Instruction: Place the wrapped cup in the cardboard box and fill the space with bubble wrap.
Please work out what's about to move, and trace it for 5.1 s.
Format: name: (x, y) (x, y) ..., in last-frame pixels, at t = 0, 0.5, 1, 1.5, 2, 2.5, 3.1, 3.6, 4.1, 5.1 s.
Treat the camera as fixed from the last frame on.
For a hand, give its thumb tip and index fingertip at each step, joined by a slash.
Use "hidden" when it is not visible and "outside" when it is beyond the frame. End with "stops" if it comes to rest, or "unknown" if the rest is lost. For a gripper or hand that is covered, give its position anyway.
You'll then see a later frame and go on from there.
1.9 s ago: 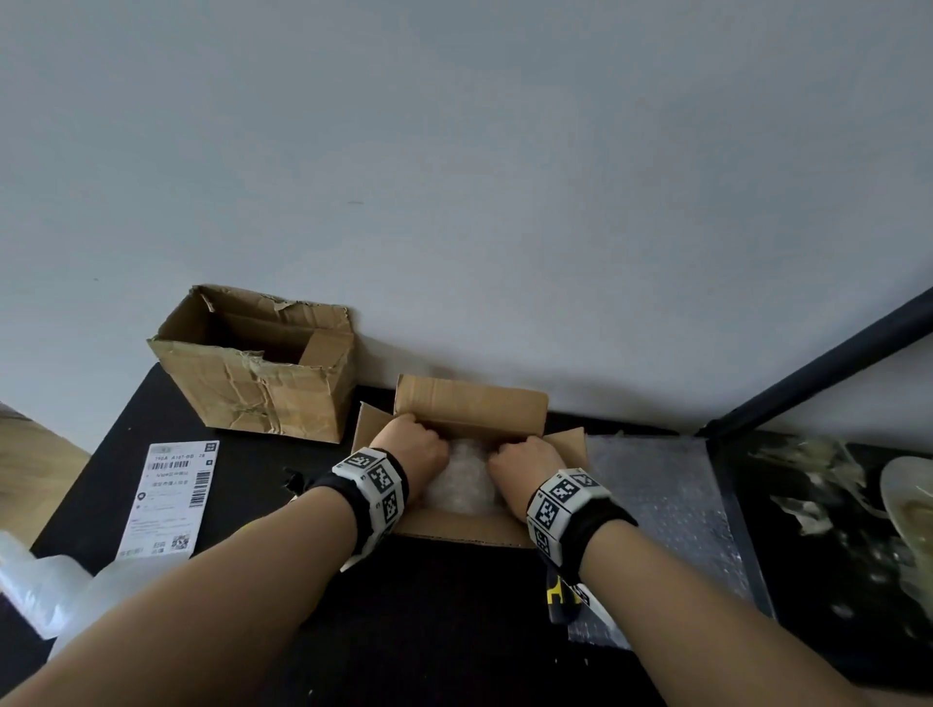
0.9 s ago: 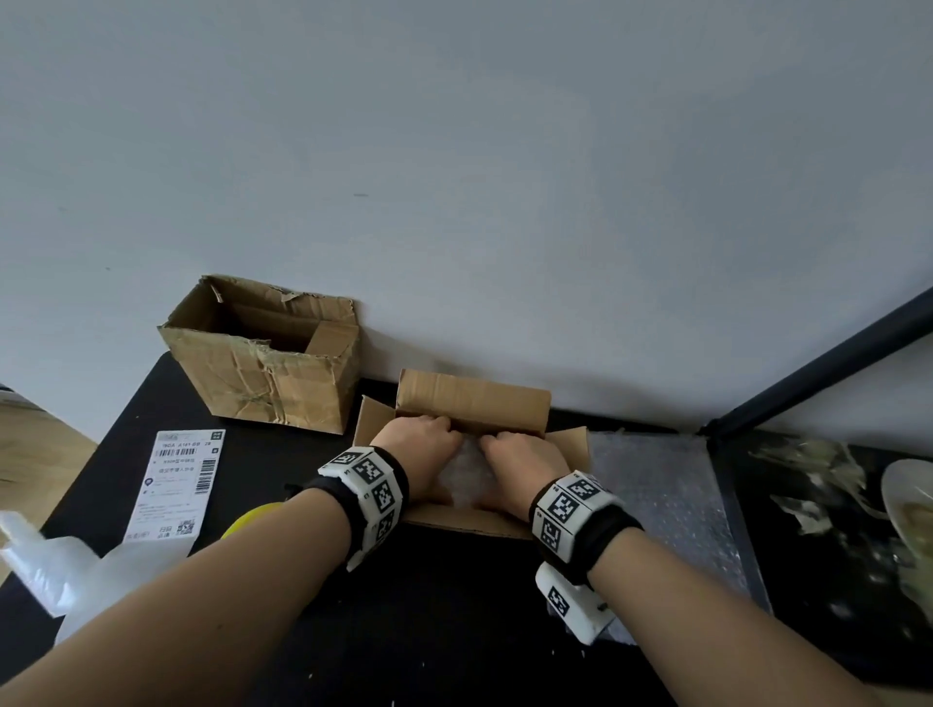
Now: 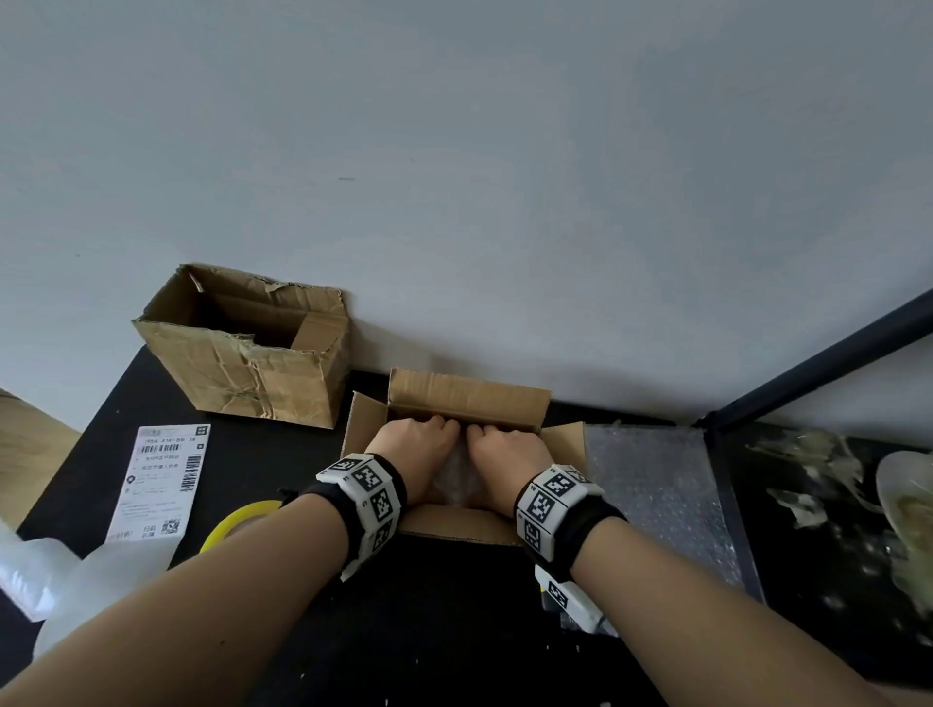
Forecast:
bubble wrap sheet: (456, 472) (458, 482) (467, 488) (540, 503) stops
bubble wrap sheet: (659, 503) (659, 503) (659, 503) (659, 503) (659, 503) (639, 538) (665, 510) (699, 431) (708, 465) (506, 410)
left hand: (454, 471)/(450, 431) (412, 455)/(421, 439) (414, 454)/(420, 448) (600, 454)/(609, 418) (666, 507)/(660, 456) (641, 463)/(632, 424) (668, 412)/(667, 410) (640, 348)/(665, 351) (637, 383)/(624, 390) (382, 386)/(377, 396)
right hand: (470, 468)/(470, 440) (512, 466)/(509, 464) (515, 476)/(513, 473) (697, 466)/(679, 445) (724, 529)/(709, 497) (672, 510)/(662, 472) (701, 491)/(704, 471) (738, 470)/(753, 481) (781, 494)/(776, 463) (624, 429)/(607, 406)

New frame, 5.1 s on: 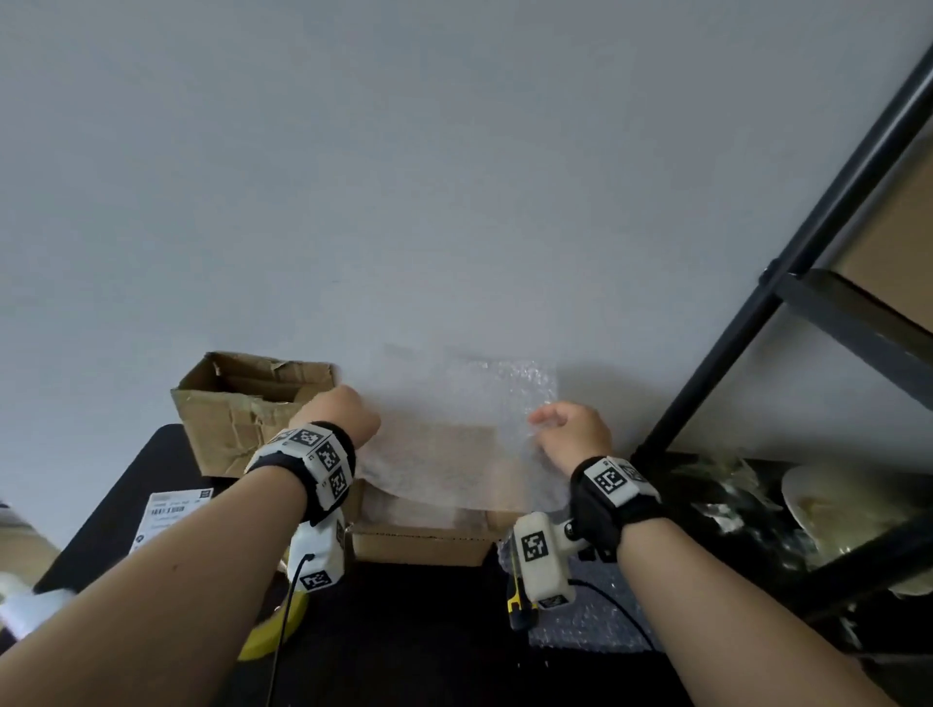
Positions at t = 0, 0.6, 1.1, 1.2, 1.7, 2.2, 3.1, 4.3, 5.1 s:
bubble wrap sheet: (455, 430) (422, 472) (419, 469) (419, 467) (424, 481) (421, 479) (421, 479) (411, 480) (417, 469)
left hand: (362, 419)/(359, 429) (383, 455)/(401, 426) (393, 497)/(417, 441) (386, 492)/(410, 449) (398, 480)/(403, 475) (401, 495)/(410, 476) (394, 474)/(398, 473) (377, 489)/(377, 489) (387, 489)/(393, 480)
right hand: (543, 437)/(528, 420) (469, 463)/(455, 450) (460, 499)/(450, 484) (464, 501)/(451, 484) (452, 503)/(444, 486) (454, 502)/(453, 504) (471, 490)/(469, 496) (482, 497)/(481, 495) (466, 501)/(468, 509)

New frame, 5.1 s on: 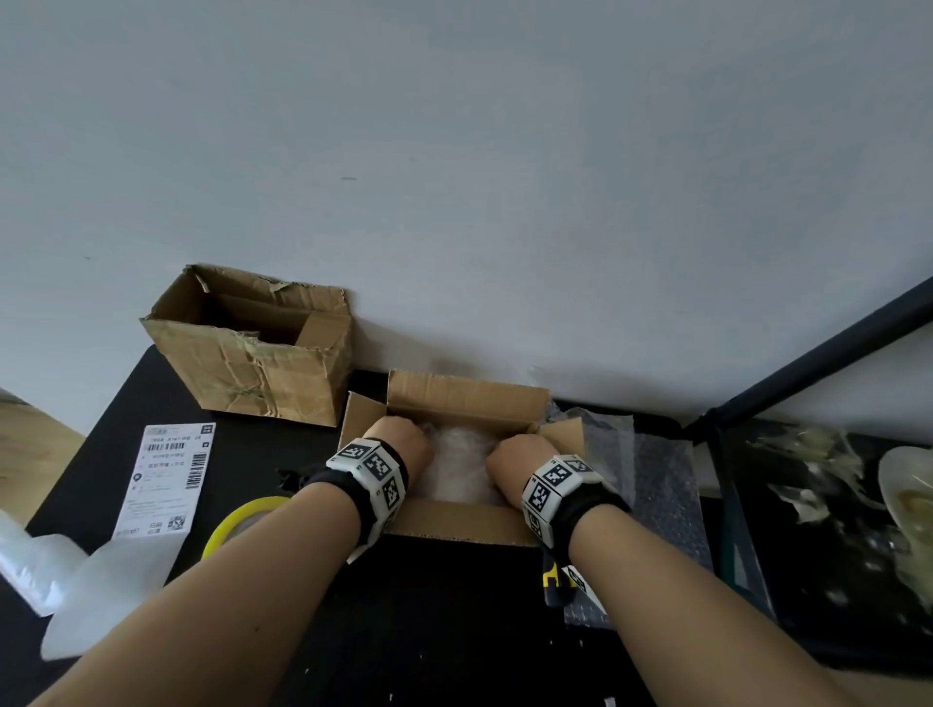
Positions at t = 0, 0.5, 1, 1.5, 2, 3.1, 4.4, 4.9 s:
bubble wrap sheet: (458, 466) (509, 555) (659, 664) (659, 664) (659, 664) (659, 664) hidden hidden
bubble wrap sheet: (608, 449) (608, 449) (608, 449) (608, 449) (594, 490) (699, 347) (471, 447) (463, 437)
left hand: (413, 446)/(419, 432) (453, 448)/(453, 432) (603, 442)/(614, 393) (638, 470)/(639, 422) (622, 464)/(619, 432) (647, 348)/(692, 226) (419, 345)/(415, 340) (433, 475)/(433, 438)
right hand: (505, 465)/(505, 471) (527, 454)/(516, 450) (703, 440)/(683, 419) (680, 479)/(672, 457) (631, 485)/(621, 473) (765, 393)/(746, 391) (587, 409)/(595, 394) (518, 479)/(493, 465)

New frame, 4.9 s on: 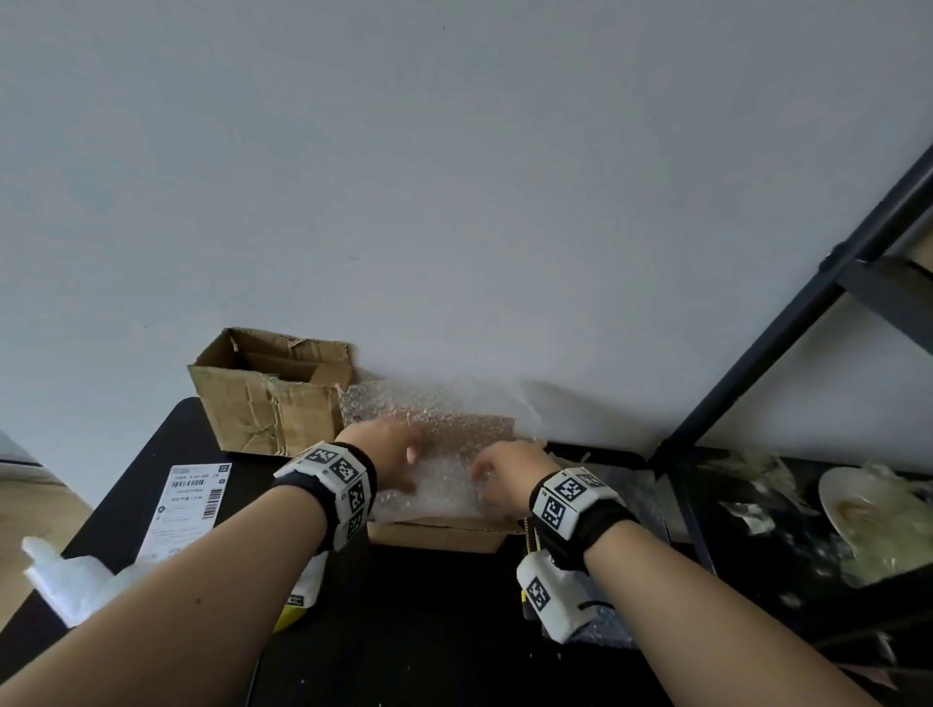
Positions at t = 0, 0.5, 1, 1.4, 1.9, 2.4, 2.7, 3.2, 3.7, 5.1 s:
bubble wrap sheet: (442, 452) (439, 457) (445, 467) (442, 472) (442, 475) (445, 469) (445, 475) (442, 474) stops
left hand: (417, 484)/(418, 457) (422, 513)/(388, 499) (403, 467)/(383, 480) (420, 506)/(423, 443) (429, 494)/(419, 453) (419, 497)/(423, 448) (402, 478)/(413, 457) (410, 478)/(421, 453) (422, 467)/(427, 447) (396, 502)/(405, 465)
right hand: (487, 484)/(468, 477) (522, 498)/(509, 483) (502, 487)/(534, 490) (464, 484)/(453, 481) (483, 492)/(465, 457) (500, 475)/(496, 454) (492, 477)/(483, 455) (479, 485)/(468, 467) (476, 464)/(464, 466) (487, 500)/(485, 475)

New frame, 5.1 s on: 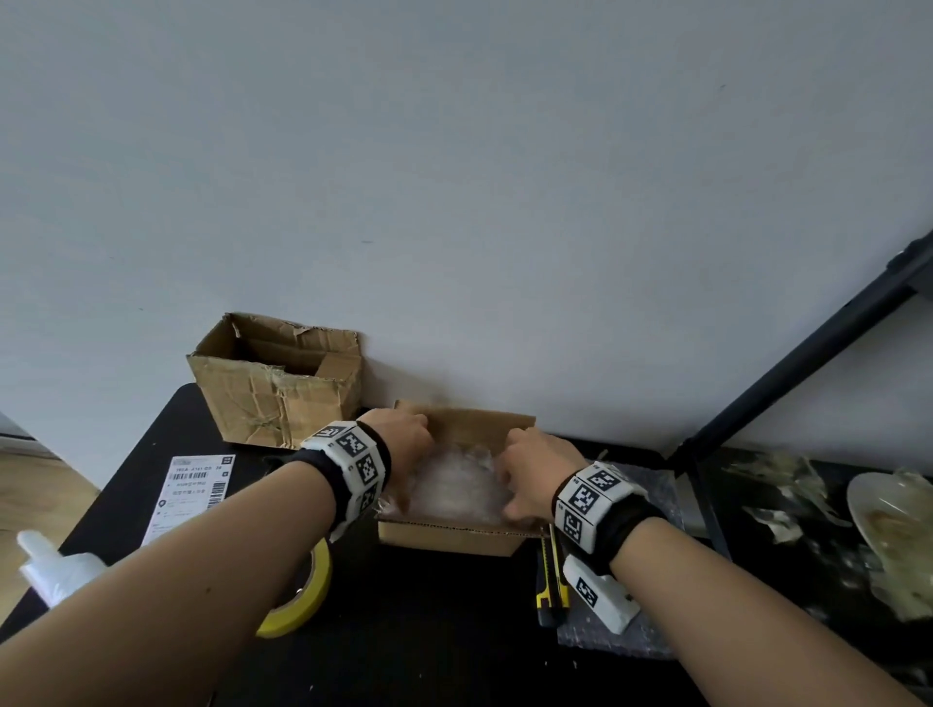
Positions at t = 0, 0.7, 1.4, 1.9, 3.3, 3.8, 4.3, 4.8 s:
bubble wrap sheet: (456, 485) (459, 481) (483, 500) (483, 500) (483, 500) (483, 500) (483, 500) hidden
bubble wrap sheet: (627, 568) (627, 568) (627, 568) (627, 568) (681, 489) (682, 422) (483, 427) (460, 462)
left hand: (409, 507)/(418, 466) (421, 463)/(422, 467) (504, 442)/(495, 442) (642, 494)/(640, 461) (656, 457)/(655, 372) (605, 350)/(605, 327) (417, 387)/(426, 362) (383, 443)/(411, 440)
right hand: (505, 507)/(503, 478) (493, 479)/(494, 492) (547, 453)/(543, 460) (693, 524)/(681, 531) (732, 480)/(725, 494) (764, 390)/(781, 368) (558, 447)/(541, 427) (522, 458)/(494, 456)

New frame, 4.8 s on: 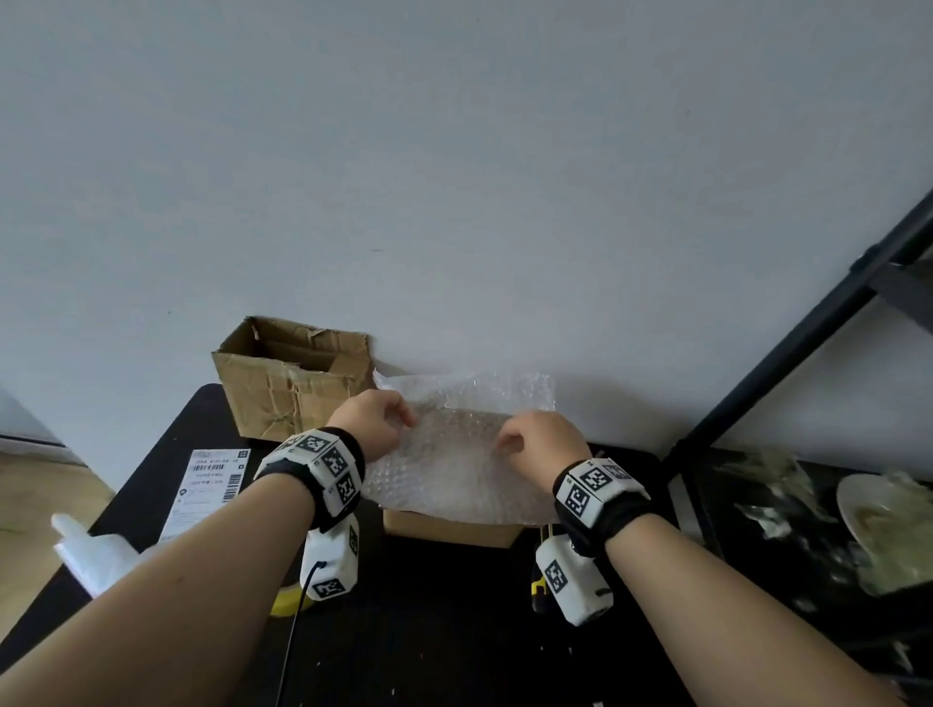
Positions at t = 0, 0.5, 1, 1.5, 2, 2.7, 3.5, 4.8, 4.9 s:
bubble wrap sheet: (459, 449) (453, 451) (456, 465) (460, 477) (460, 473) (458, 480) (458, 474) (461, 483) (460, 483)
left hand: (389, 432)/(415, 429) (406, 451)/(420, 416) (420, 470)/(431, 457) (421, 471)/(436, 451) (438, 470)/(445, 440) (415, 461)/(429, 449) (403, 479)/(412, 455) (423, 452)/(420, 461) (414, 471)/(410, 471)
right hand: (517, 447)/(492, 446) (508, 467)/(490, 447) (497, 493)/(495, 481) (493, 475)/(484, 454) (490, 466)/(487, 457) (500, 473)/(486, 451) (519, 471)/(514, 455) (504, 477)/(504, 486) (504, 484)/(506, 485)

